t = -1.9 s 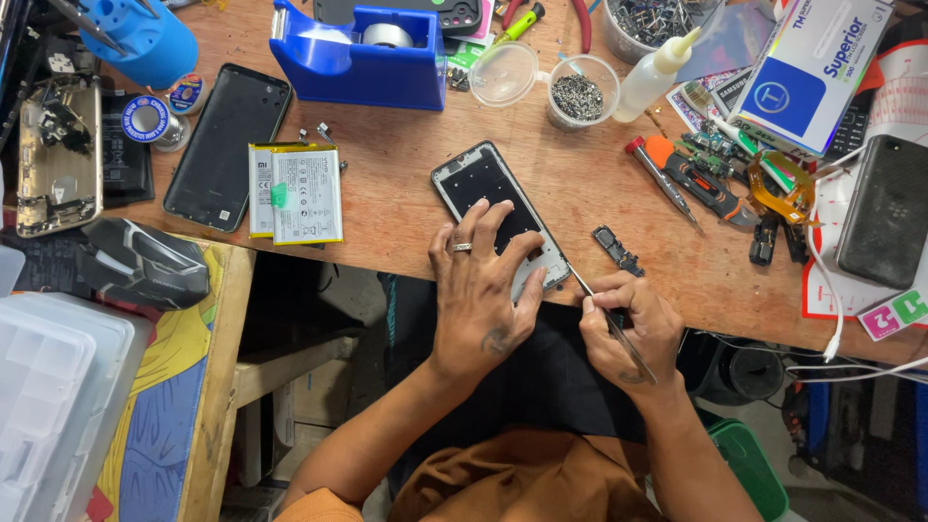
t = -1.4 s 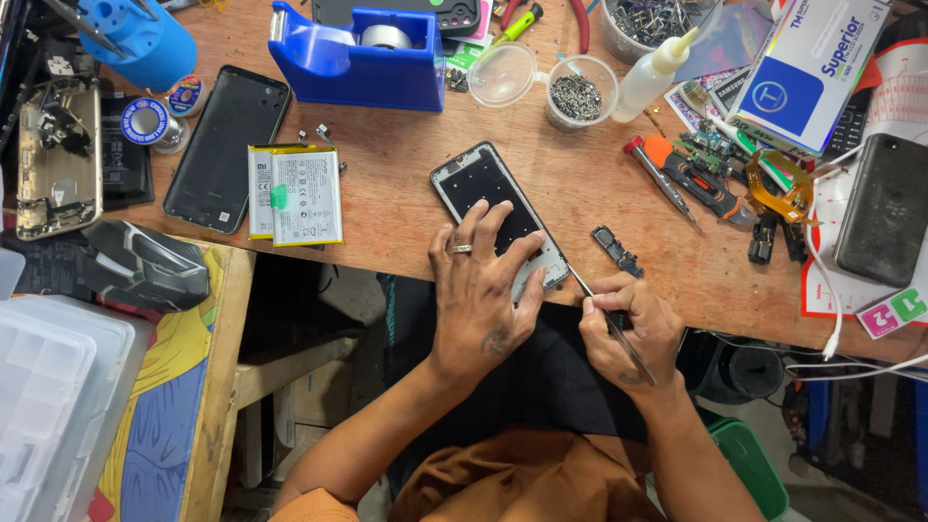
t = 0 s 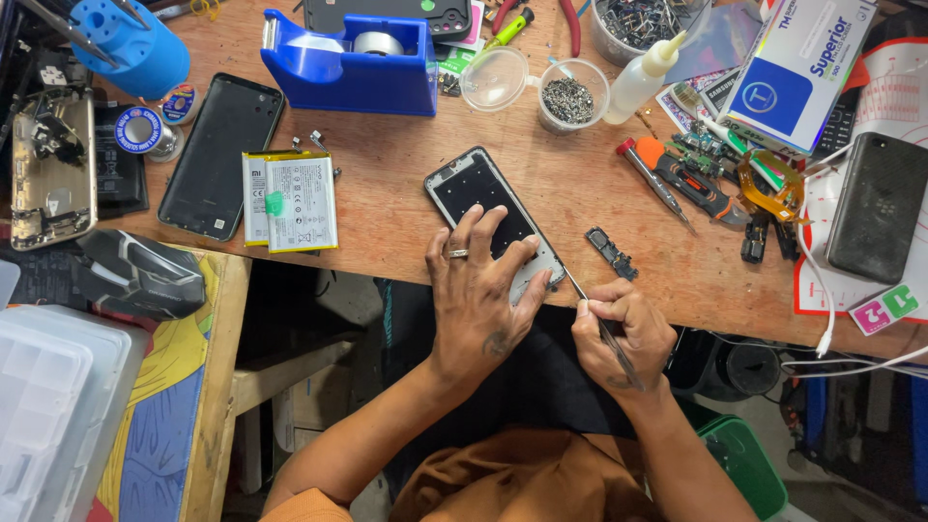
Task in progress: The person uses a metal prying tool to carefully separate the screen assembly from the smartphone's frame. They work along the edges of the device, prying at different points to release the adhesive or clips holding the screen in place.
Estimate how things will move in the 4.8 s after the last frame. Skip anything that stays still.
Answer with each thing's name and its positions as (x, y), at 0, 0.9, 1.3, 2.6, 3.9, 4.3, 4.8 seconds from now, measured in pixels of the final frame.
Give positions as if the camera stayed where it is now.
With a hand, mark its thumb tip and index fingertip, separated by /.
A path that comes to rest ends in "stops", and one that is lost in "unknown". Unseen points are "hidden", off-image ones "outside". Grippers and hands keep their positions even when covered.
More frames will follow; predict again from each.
metal tweezers (prying tool): (600, 325) (591, 316) (599, 325) (595, 314) (573, 282) stops
right hand: (582, 300)/(601, 309) (571, 291)/(591, 301) (581, 302)/(599, 312) (574, 293)/(590, 299) (551, 259)/(564, 261) (551, 261)/(566, 264) (556, 257)/(561, 254)

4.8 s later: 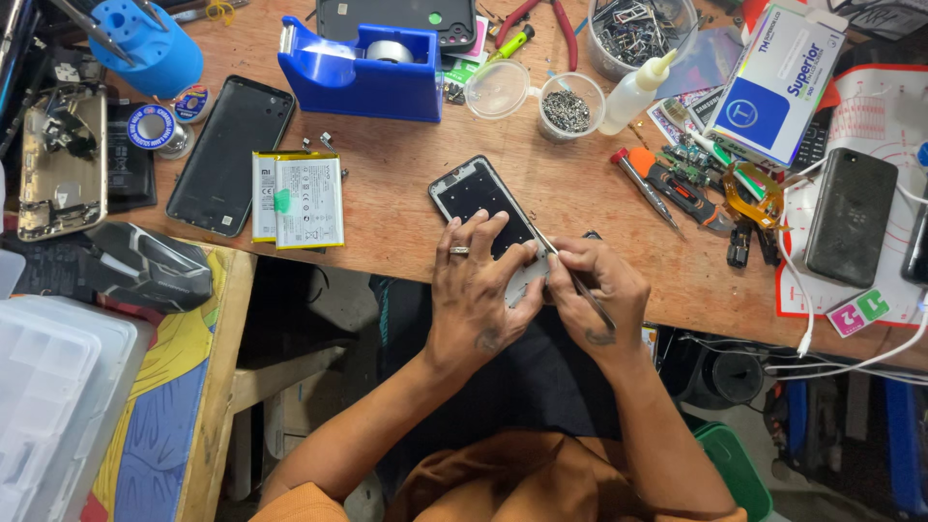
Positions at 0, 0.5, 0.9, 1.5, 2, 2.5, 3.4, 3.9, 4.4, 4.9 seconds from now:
metal tweezers (prying tool): (573, 278) (572, 283) (564, 277) (566, 283) (562, 270) (603, 275) (620, 278) (618, 308) (610, 323) (611, 323)
left hand: (540, 283)/(531, 248) (539, 283)/(511, 218) (534, 285)/(515, 222) (539, 284)/(514, 223) (537, 281)/(513, 222) (528, 255)/(519, 215) (540, 217)/(504, 238) (544, 279)/(528, 241) (552, 276)/(531, 242) (550, 276)/(525, 229)
right hand: (553, 256)/(558, 254) (552, 260)/(570, 266) (548, 253)/(559, 257) (549, 260)/(563, 267) (539, 248)/(553, 249) (580, 254)/(589, 247) (595, 260)/(598, 227) (593, 277)/(594, 262) (582, 299)/(583, 286) (582, 298)/(584, 285)

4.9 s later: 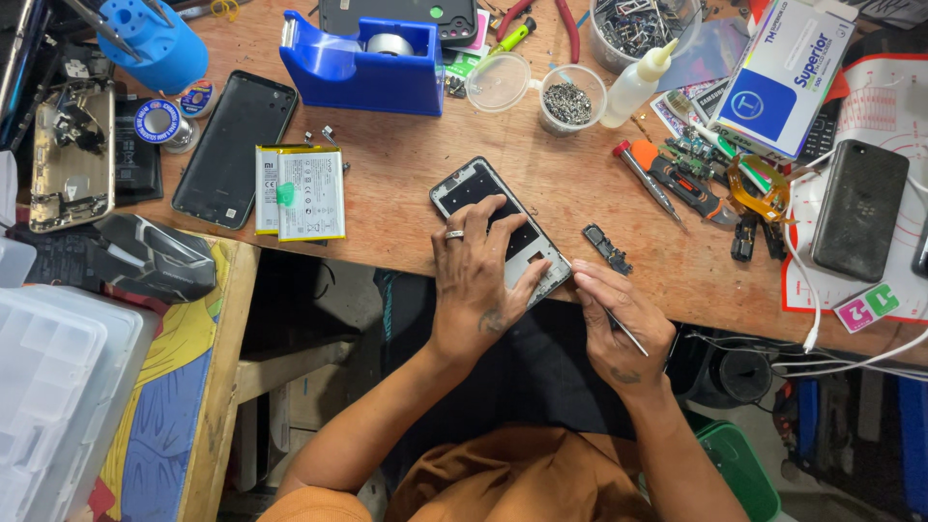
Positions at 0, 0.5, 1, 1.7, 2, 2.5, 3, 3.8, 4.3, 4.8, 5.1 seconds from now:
metal tweezers (prying tool): (608, 310) (611, 311) (589, 294) (573, 271) (556, 247) (557, 262) (573, 267) (565, 272) (553, 255) stops
left hand: (548, 264)/(523, 217) (548, 265)/(521, 218) (546, 267)/(521, 224) (545, 267)/(520, 223) (539, 270)/(520, 223) (538, 268)/(507, 206) stops
right hand: (579, 286)/(580, 272) (582, 281)/(583, 270) (568, 272)/(572, 258) (551, 251)/(555, 235) (534, 229)/(539, 213) (545, 251)/(538, 222) (568, 255)/(561, 242) (561, 260)/(555, 245) (545, 248)/(539, 227) stops

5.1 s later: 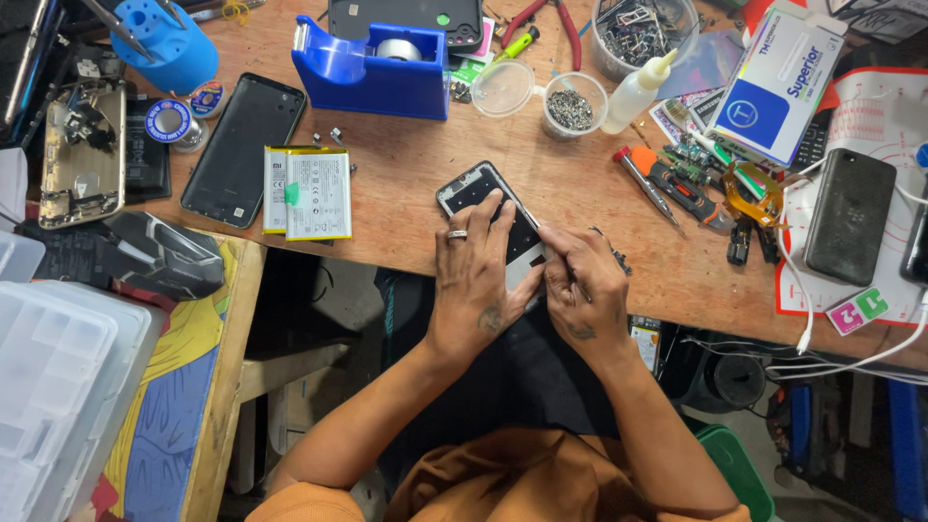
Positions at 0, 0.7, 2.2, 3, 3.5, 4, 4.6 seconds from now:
metal tweezers (prying tool): (558, 254) (562, 266) (564, 262) (562, 261) (539, 223) (543, 226) (545, 235)
right hand: (548, 249)/(545, 227) (547, 252)/(545, 231) (557, 254)/(549, 234) (553, 248)/(546, 231) (527, 217)/(519, 192) (533, 220)/(525, 196) (537, 223)/(528, 202)

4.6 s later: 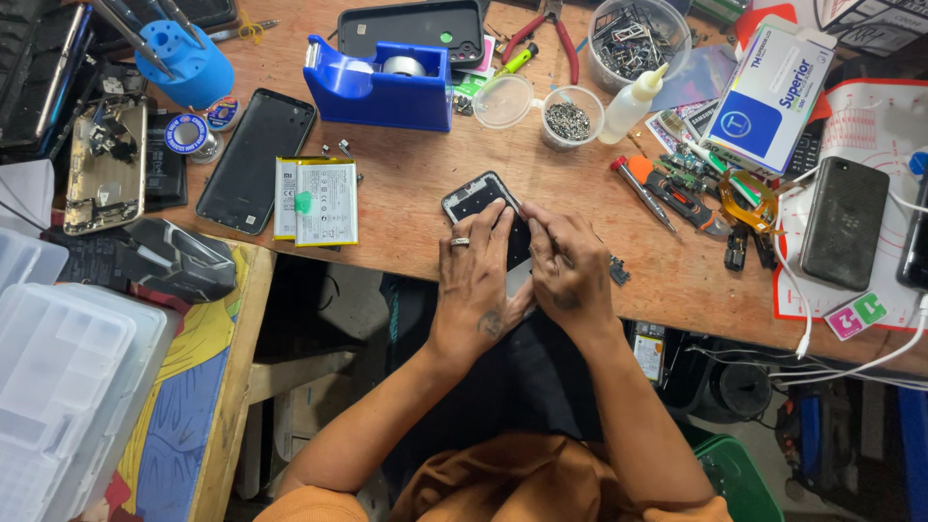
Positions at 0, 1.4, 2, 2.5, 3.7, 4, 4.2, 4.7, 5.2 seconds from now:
disassembled smartphone frame: (503, 245) (502, 247) (505, 246) (505, 247) (507, 243) (527, 243) (547, 267) (545, 282) (545, 269)
metal tweezers (prying tool): (544, 236) (571, 283) (574, 282) (550, 212) (597, 273) (618, 285) (652, 311) (624, 290) (605, 277)
left hand: (540, 278)/(507, 208) (538, 280)/(502, 209) (541, 279)/(503, 209) (542, 281)/(507, 211) (518, 321)/(522, 280) (537, 321)/(546, 312) (556, 358)/(568, 349) (557, 372)/(563, 365) (519, 309)/(497, 224)
right hand: (536, 225)/(527, 205) (559, 266)/(554, 249) (567, 271)/(560, 255) (546, 208)/(538, 188) (567, 286)/(567, 265) (580, 305)/(589, 274) (608, 336)/(628, 300) (590, 317)/(599, 286) (567, 278)/(574, 271)

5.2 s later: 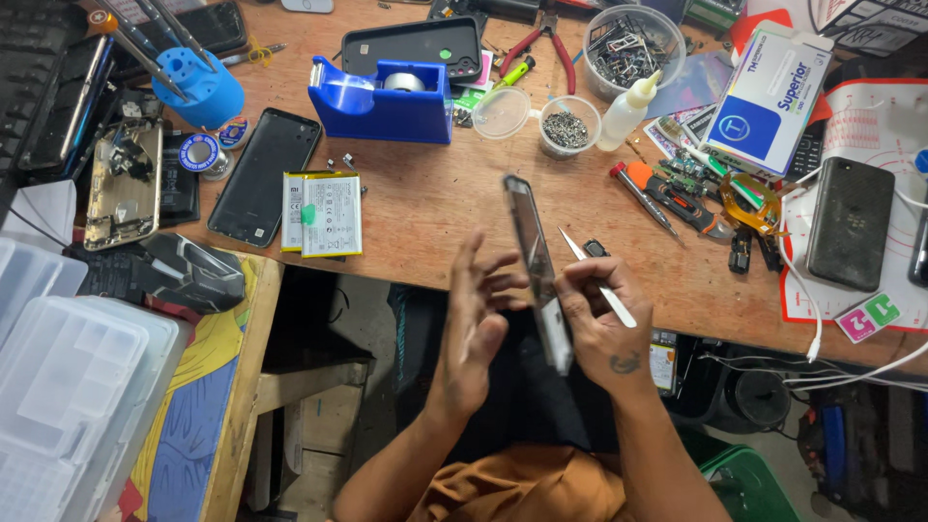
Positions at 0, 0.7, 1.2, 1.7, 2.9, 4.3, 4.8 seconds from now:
disassembled smartphone frame: (538, 273) (496, 248) stops
metal tweezers (prying tool): (597, 278) (573, 318) (564, 320) (544, 280) (550, 294) (552, 299) (559, 305)
left hand: (502, 309)/(483, 228) (503, 259)/(504, 235) (499, 260)/(500, 232) (500, 267)/(506, 258) (500, 268)/(507, 250) stops
right hand: (560, 281)/(567, 273) (561, 309)/(582, 314) (552, 311)/(573, 325) (534, 277)/(555, 291) (541, 290)/(562, 307) (545, 289)/(562, 308) (553, 295)/(571, 316)

